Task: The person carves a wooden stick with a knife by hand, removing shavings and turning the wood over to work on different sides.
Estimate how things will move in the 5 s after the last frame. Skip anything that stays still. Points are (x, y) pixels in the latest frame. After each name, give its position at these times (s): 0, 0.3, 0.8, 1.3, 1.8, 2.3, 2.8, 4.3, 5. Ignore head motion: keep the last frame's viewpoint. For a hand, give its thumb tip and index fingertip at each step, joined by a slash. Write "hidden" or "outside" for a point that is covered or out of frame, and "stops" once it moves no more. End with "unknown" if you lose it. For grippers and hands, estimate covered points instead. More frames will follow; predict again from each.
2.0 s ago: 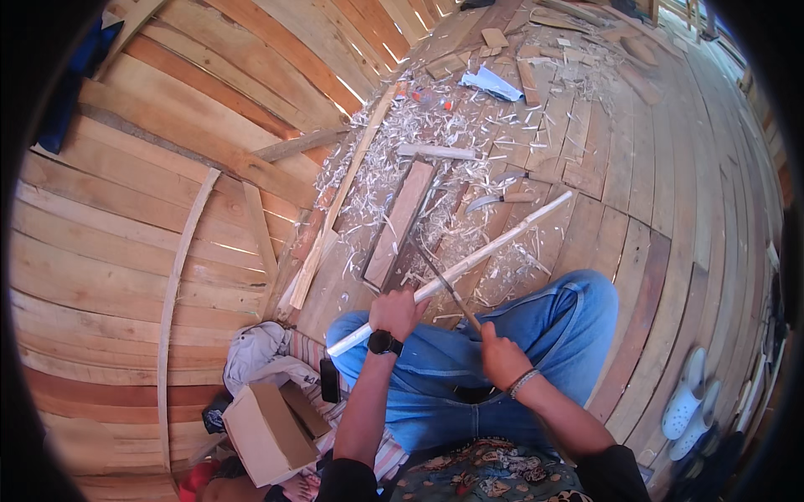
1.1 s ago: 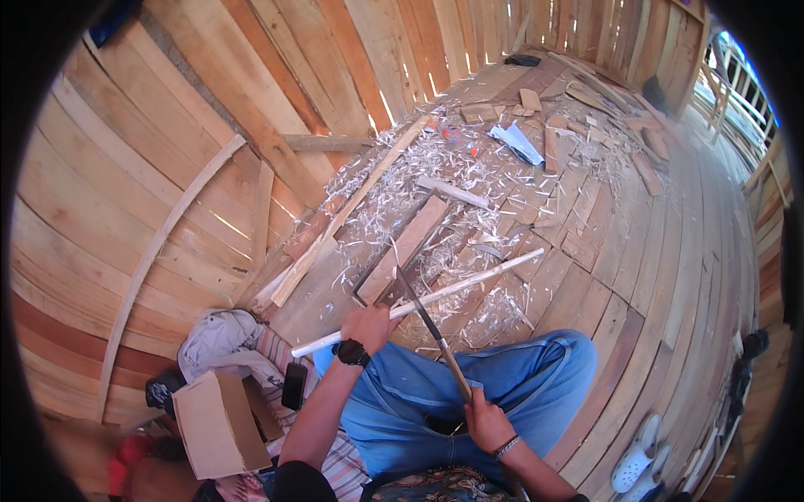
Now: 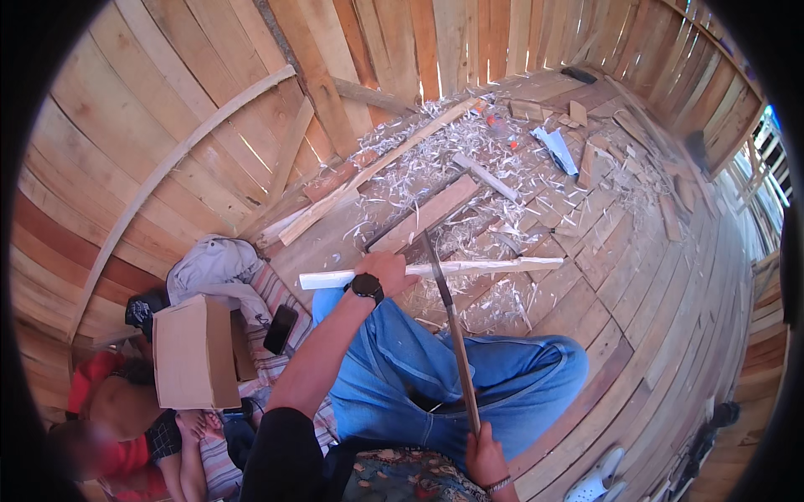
long pale carved wooden stick: (432, 269) (434, 274) (431, 264) (431, 264) (438, 268) (449, 275) stops
long-handled carving knife: (451, 314) (448, 301) (442, 287) (443, 293) (449, 304) (459, 314) (476, 351) (485, 334) (479, 337)
left hand: (419, 279)/(394, 275) (421, 289)/(399, 281) (416, 276)/(394, 270) (403, 276)/(379, 272) (405, 274)/(381, 270) (424, 286)/(401, 277) (433, 290)/(411, 285) stops
right hand: (469, 437)/(477, 427) (470, 425)/(478, 418) (466, 404)/(472, 393) (469, 419)/(476, 398) (480, 428)/(488, 399) (457, 366)/(466, 355) (474, 378)/(484, 373) (480, 359)/(490, 353) (474, 362)/(484, 357)

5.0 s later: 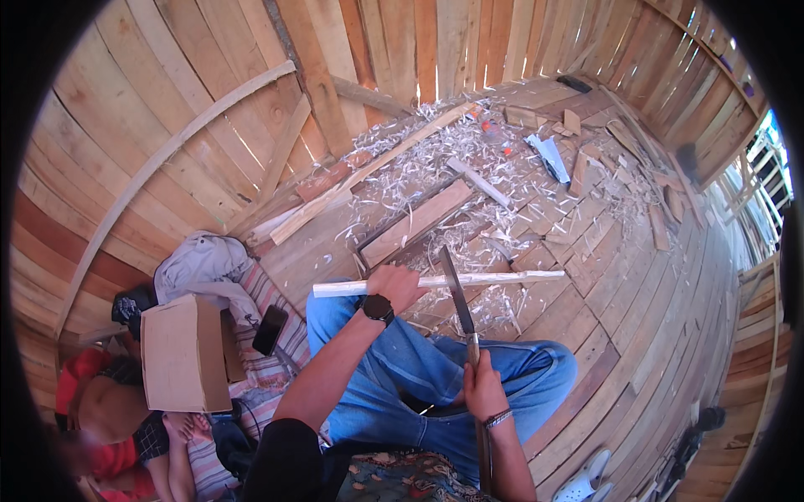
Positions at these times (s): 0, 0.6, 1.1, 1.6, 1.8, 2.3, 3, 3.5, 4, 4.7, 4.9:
long-handled carving knife: (472, 341) (472, 341) (469, 348) (472, 348) (471, 348) (470, 350) (460, 320) (481, 323) (469, 337) (453, 289) (451, 291)
right hand: (468, 366)/(477, 361) (466, 365)/(475, 362) (464, 371)/(473, 368) (466, 371)/(475, 368) (465, 371)/(474, 368) (465, 372)/(473, 370) (460, 343)/(468, 337) (475, 345)/(485, 337) (464, 360)/(474, 357) (450, 306)/(459, 299) (449, 310)/(460, 303)

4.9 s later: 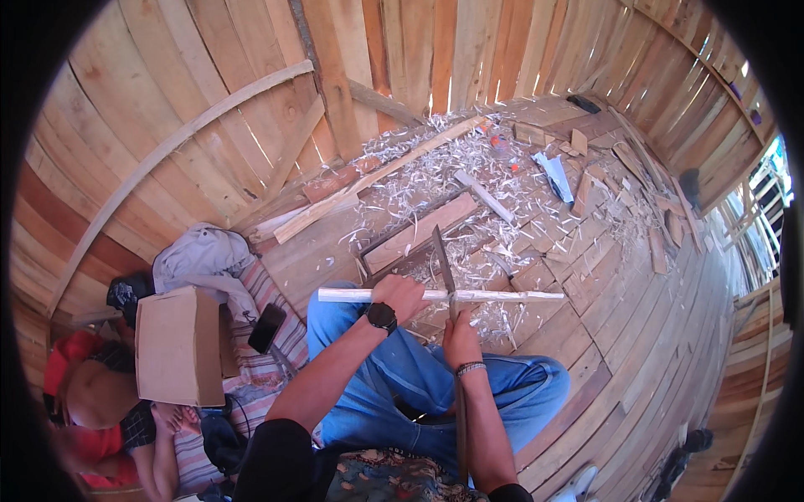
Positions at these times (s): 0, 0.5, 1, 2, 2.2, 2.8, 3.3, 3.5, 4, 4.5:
long-handled carving knife: (452, 302) (508, 262) (470, 352) (451, 311) (474, 285) (464, 342) (463, 345) (460, 346) (456, 328) (477, 302)
right hand: (449, 321)/(460, 315) (492, 286)/(498, 286) (465, 372)/(475, 370) (448, 336)/(457, 332) (466, 309)/(475, 306) (457, 362)/(467, 359) (455, 365)/(465, 363) (453, 366)/(463, 364) (449, 343)/(456, 339) (470, 326)/(479, 323)

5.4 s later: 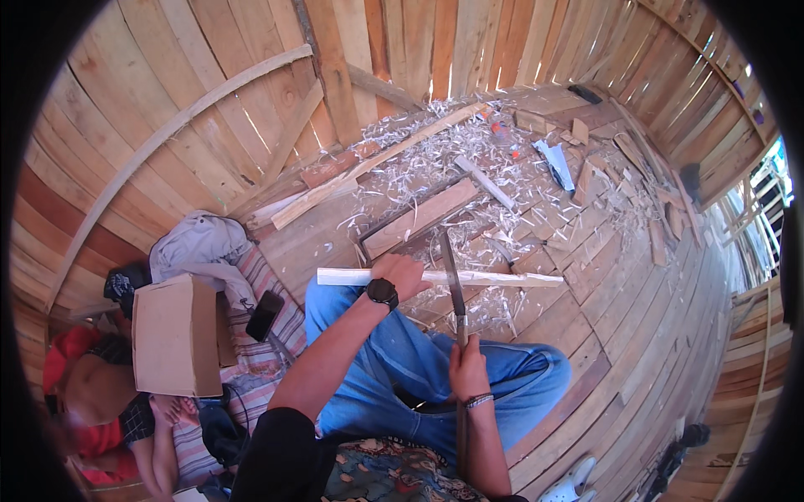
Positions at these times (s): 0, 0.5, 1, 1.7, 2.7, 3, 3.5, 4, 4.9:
long-handled carving knife: (461, 325) (463, 324) (462, 327) (456, 323) (454, 329) (452, 334) (448, 331) (447, 335) (443, 324)
left hand: (431, 286)/(410, 278) (431, 286)/(410, 279) (430, 286)/(409, 278) (429, 287)/(408, 280) (430, 289)/(406, 281) (426, 288)/(400, 279) (420, 280)/(396, 270) stops
right hand: (455, 345)/(464, 343) (456, 345)/(465, 342) (455, 347)/(464, 343) (451, 345)/(461, 342) (450, 350)/(460, 344) (447, 357)/(456, 354) (446, 351)/(452, 347) (446, 349)/(452, 348) (440, 342)/(445, 339)

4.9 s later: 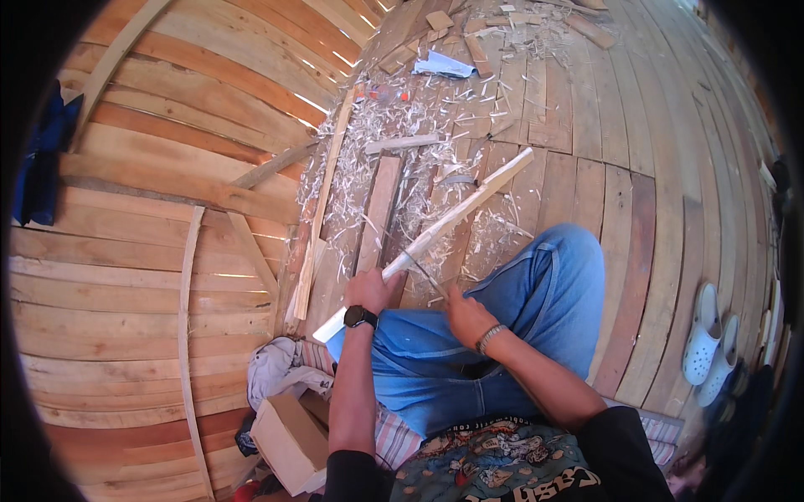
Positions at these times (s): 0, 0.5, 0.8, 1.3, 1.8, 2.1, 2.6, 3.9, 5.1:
long-handled carving knife: (443, 292) (453, 300) (451, 296) (464, 306) (442, 276) (461, 299) (450, 274) (461, 286) (460, 283)
right hand: (451, 309)/(456, 302) (457, 310)/(465, 303) (458, 311)/(466, 304) (465, 317)/(474, 311) (449, 297)/(458, 290) (468, 313)/(476, 306) (479, 317)/(483, 307) (490, 327)/(498, 317) (489, 326)/(495, 314)

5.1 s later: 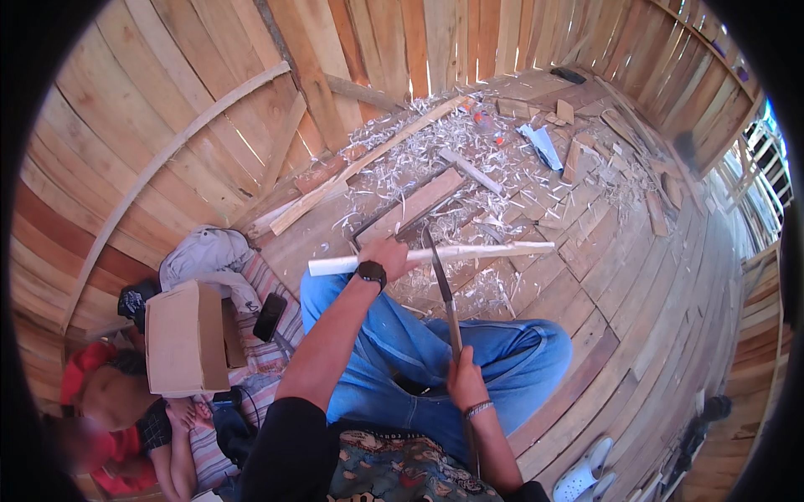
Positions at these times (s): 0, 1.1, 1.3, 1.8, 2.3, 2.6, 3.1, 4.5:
long pale carved wooden stick: (432, 255) (438, 258) (441, 261) (443, 262) (445, 259) (445, 261) (444, 261) (449, 268)
long-handled carving knife: (451, 310) (450, 296) (454, 307) (456, 323) (453, 318) (451, 309) (449, 301) (460, 341)
right hand: (451, 358)/(461, 352) (449, 348)/(459, 341) (451, 367)/(461, 361) (454, 372)/(464, 366) (454, 374)/(464, 366) (451, 365)/(460, 357) (449, 353)/(457, 345) (455, 395)/(465, 387)

